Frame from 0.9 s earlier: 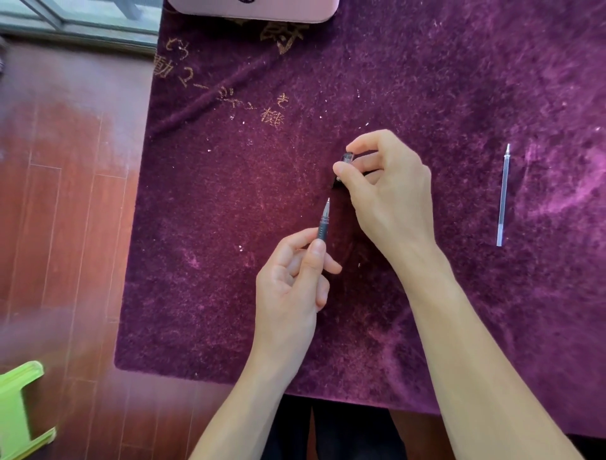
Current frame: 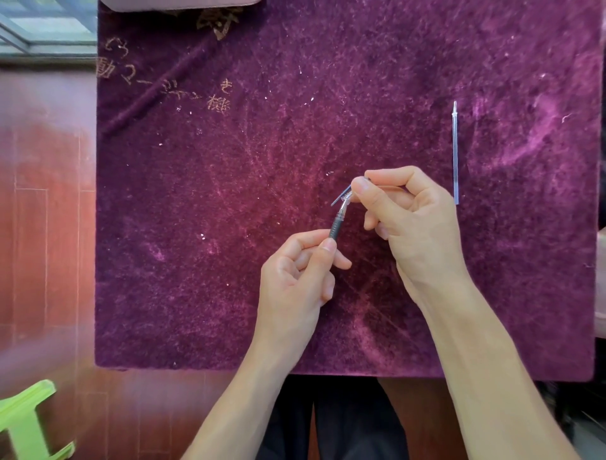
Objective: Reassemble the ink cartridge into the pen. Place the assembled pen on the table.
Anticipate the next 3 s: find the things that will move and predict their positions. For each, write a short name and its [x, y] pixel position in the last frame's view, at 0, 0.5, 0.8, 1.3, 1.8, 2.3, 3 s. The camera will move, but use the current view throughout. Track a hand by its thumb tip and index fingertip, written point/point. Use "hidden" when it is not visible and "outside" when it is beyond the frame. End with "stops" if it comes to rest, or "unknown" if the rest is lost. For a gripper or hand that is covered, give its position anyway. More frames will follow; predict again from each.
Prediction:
pen with black grip: [334, 232] [330, 232] [326, 239] [318, 240] [323, 247] [339, 248] [310, 160]
clear pen cap with black clip: [350, 190] [338, 200] [333, 208] [324, 209] [327, 215] [340, 201] [308, 114]
left hand: [326, 244]/[335, 237] [322, 241]/[328, 229] [322, 248]/[330, 237] [311, 250]/[320, 241] [319, 257]/[323, 250] [343, 243]/[340, 239] [312, 152]/[310, 158]
right hand: [360, 182]/[367, 181] [346, 193]/[349, 187] [339, 200]/[341, 194] [333, 201]/[334, 197] [337, 212]/[338, 204] [364, 202]/[353, 203] [422, 302]/[412, 305]

